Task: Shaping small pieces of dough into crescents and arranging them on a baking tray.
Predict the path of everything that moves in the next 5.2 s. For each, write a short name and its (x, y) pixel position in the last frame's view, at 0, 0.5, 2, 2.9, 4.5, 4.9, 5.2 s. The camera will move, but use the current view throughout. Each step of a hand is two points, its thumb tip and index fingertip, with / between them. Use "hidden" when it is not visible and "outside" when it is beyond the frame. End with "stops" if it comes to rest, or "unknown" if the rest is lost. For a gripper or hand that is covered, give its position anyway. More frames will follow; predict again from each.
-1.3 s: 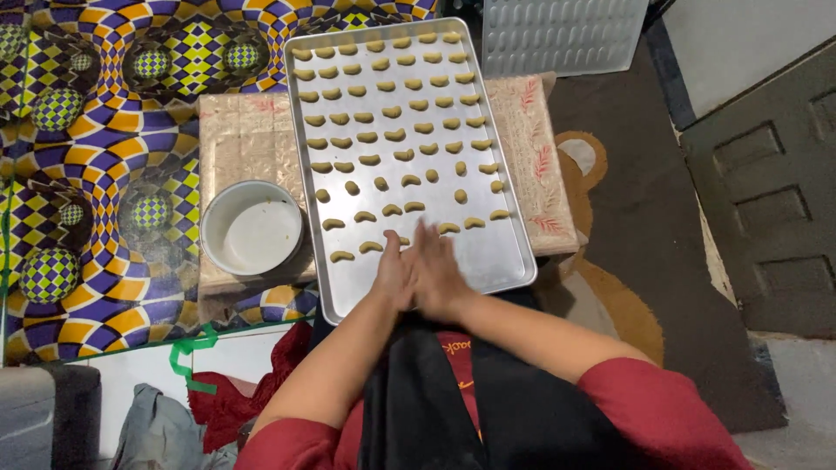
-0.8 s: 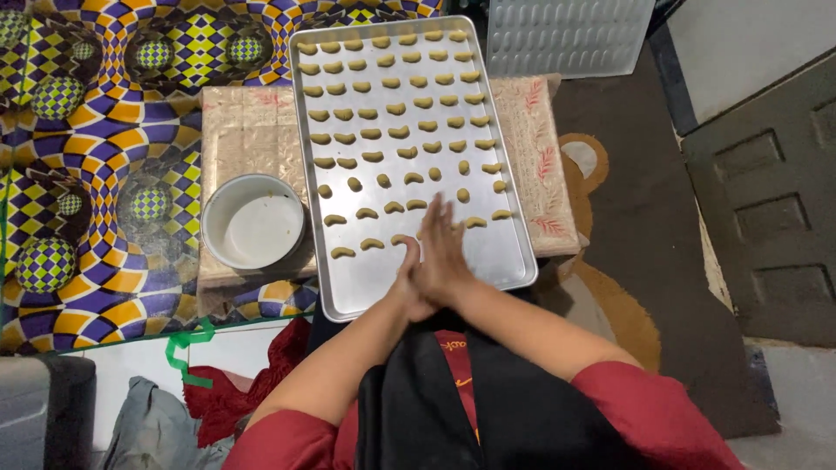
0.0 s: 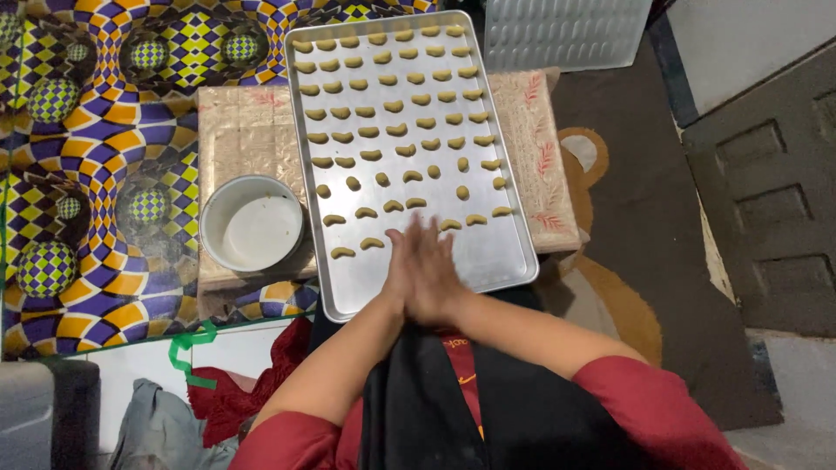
small yellow dough piece: hidden hidden (421, 270) (446, 194) stops
left hand: (377, 219)/(441, 225) (372, 224)/(440, 221) (403, 222)/(418, 228) (399, 227)/(403, 228) (380, 225)/(442, 227) (373, 227)/(429, 227) (395, 232)/(428, 230)
right hand: (405, 267)/(424, 206) (405, 271)/(427, 208) (425, 274)/(417, 262) (446, 198)/(447, 189) (397, 308)/(407, 230) (404, 302)/(418, 227) (395, 311)/(411, 231)

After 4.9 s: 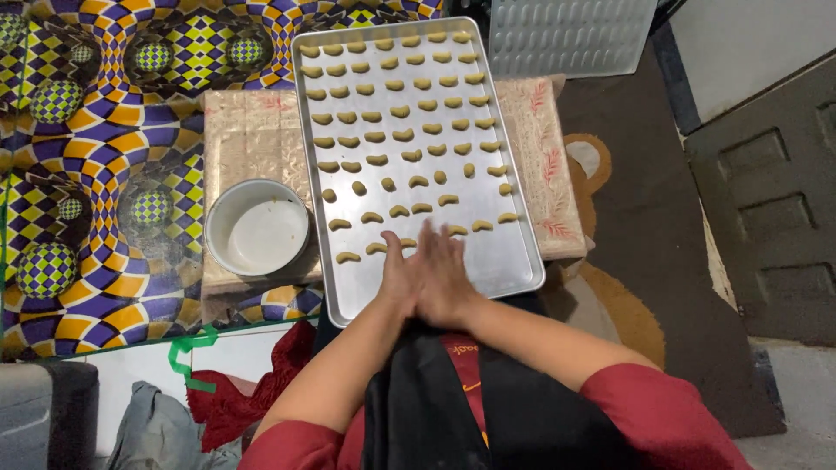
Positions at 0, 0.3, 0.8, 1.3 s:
left hand: (379, 230)/(434, 231) (400, 235)/(432, 233) (400, 238)/(455, 247) (389, 237)/(443, 240)
right hand: (408, 305)/(423, 231) (399, 314)/(416, 234) (427, 274)/(441, 209) (402, 279)/(438, 208)

